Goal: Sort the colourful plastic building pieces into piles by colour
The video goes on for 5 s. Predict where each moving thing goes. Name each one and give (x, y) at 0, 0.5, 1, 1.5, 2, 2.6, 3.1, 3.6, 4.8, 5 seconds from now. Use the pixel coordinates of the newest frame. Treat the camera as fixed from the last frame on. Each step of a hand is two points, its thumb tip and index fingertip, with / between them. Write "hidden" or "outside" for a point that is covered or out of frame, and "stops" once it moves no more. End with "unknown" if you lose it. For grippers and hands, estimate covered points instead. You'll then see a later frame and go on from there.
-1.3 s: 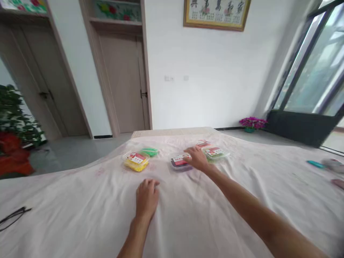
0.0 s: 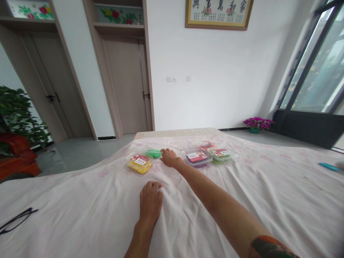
clear plastic tub for yellow pieces: (140, 166) (140, 166) (140, 166) (140, 166) (140, 166) (150, 164) (178, 163) stops
clear labelled lid of the yellow tub: (140, 161) (140, 161) (140, 161) (140, 161) (140, 161) (149, 158) (178, 158) stops
yellow plastic building pieces: (140, 166) (140, 166) (140, 166) (140, 166) (140, 166) (150, 165) (178, 164) stops
clear tub of bright green pieces: (153, 154) (170, 155) (181, 152) (192, 151) stops
left hand: (157, 193)/(162, 187) (158, 192)/(162, 187) (158, 192)/(162, 187) (158, 192)/(162, 187) (142, 178)/(134, 174) (147, 163)/(147, 163) (174, 158)/(174, 160) (155, 185)/(153, 176) (120, 203)/(123, 194) (120, 203)/(123, 193)
right hand: (161, 159)/(162, 158) (178, 150)/(177, 149) (171, 157)/(166, 156) (179, 155)/(178, 152) (178, 189)/(173, 181) (181, 191)/(177, 189) (182, 191)/(178, 189) (183, 190)/(181, 190) (188, 187)/(188, 185) (188, 187)/(188, 185)

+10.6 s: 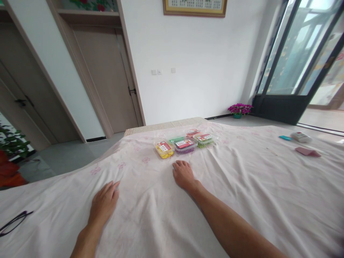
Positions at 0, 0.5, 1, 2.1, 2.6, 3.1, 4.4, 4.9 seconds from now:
clear plastic tub for yellow pieces: (165, 151) (165, 151) (165, 151) (165, 151) (165, 151) hidden (150, 171) (151, 171)
clear labelled lid of the yellow tub: (165, 147) (165, 147) (165, 147) (165, 147) (164, 146) hidden (149, 166) (150, 166)
yellow plastic building pieces: (165, 153) (165, 153) (165, 153) (165, 153) (165, 152) hidden (151, 173) (152, 172)
left hand: (116, 190)/(118, 183) (115, 190)/(118, 183) (116, 190)/(118, 183) (137, 172)/(137, 172) (160, 151)/(157, 151) unknown
right hand: (174, 170)/(173, 167) (174, 170)/(173, 167) (174, 170)/(173, 167) (165, 172)/(165, 171) (165, 172)/(165, 171) (167, 170)/(165, 170) (169, 169)/(165, 161) (170, 169)/(165, 161)

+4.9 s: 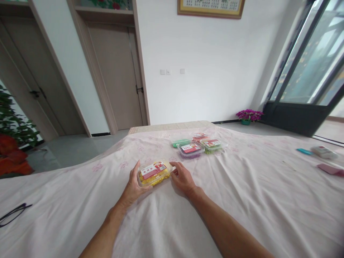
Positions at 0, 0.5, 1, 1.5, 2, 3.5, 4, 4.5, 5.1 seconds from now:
clear plastic tub for yellow pieces: (154, 176) (155, 176) (155, 175) (161, 179) (163, 176) (166, 182) (164, 181) (145, 174) (144, 174)
clear labelled lid of the yellow tub: (154, 170) (154, 170) (156, 170) (163, 172) (164, 169) (186, 147) (186, 145) (171, 160) (166, 165)
yellow plastic building pieces: (155, 177) (155, 177) (155, 177) (160, 182) (163, 176) (166, 180) (164, 178) (145, 173) (144, 172)
left hand: (151, 185)/(139, 161) (151, 183)/(139, 162) (147, 177)/(139, 162) (149, 176)/(147, 166) (153, 176)/(152, 167) (160, 180)/(156, 174) (154, 179)/(152, 173) (137, 174)/(135, 170) (136, 173)/(134, 170)
right hand: (174, 175)/(169, 165) (174, 173)/(170, 164) (172, 171)/(168, 164) (164, 178)/(163, 177) (153, 187)/(157, 185) (179, 152)/(181, 157) (185, 152)/(184, 156) (181, 158)/(181, 162) (186, 163)/(184, 153)

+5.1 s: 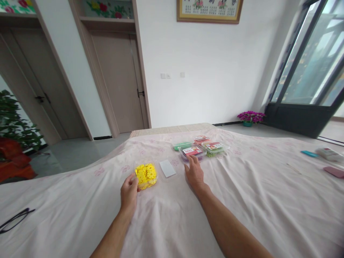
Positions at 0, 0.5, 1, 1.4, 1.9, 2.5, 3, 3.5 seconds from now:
clear plastic tub for yellow pieces: (146, 178) (148, 177) (155, 173) (155, 177) (160, 184) (146, 176) (137, 168) (145, 164)
yellow plastic building pieces: (146, 176) (148, 176) (155, 175) (155, 174) (164, 187) (165, 202) stops
left hand: (138, 177)/(136, 174) (140, 179)/(137, 173) (146, 182)/(143, 171) (146, 183)/(145, 168) (151, 185)/(155, 173) (136, 179)/(139, 167) (128, 175)/(123, 167) (139, 178)/(133, 168)
right hand: (188, 166)/(185, 157) (189, 164)/(188, 162) (176, 170)/(173, 167) (167, 176)/(164, 171) (171, 175)/(167, 169) (178, 174)/(173, 169) (172, 180)/(171, 171) (172, 179)/(169, 171)

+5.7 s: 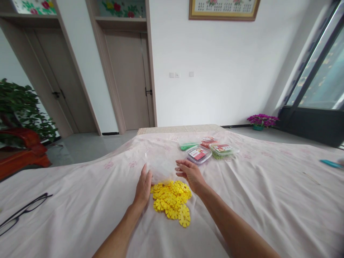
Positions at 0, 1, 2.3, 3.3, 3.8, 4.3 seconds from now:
clear plastic tub for yellow pieces: (160, 171) hidden (130, 161) stops
clear labelled lid of the yellow tub: (164, 171) hidden (130, 159) stops
clear tub of purple pieces: (199, 155) (199, 155) (183, 159) (158, 171) (160, 170) (161, 172)
right hand: (178, 164)/(177, 162) (183, 172)/(181, 167) (191, 161)/(189, 160) (169, 181)/(171, 177) (172, 179)/(175, 185) (176, 177)/(177, 180)

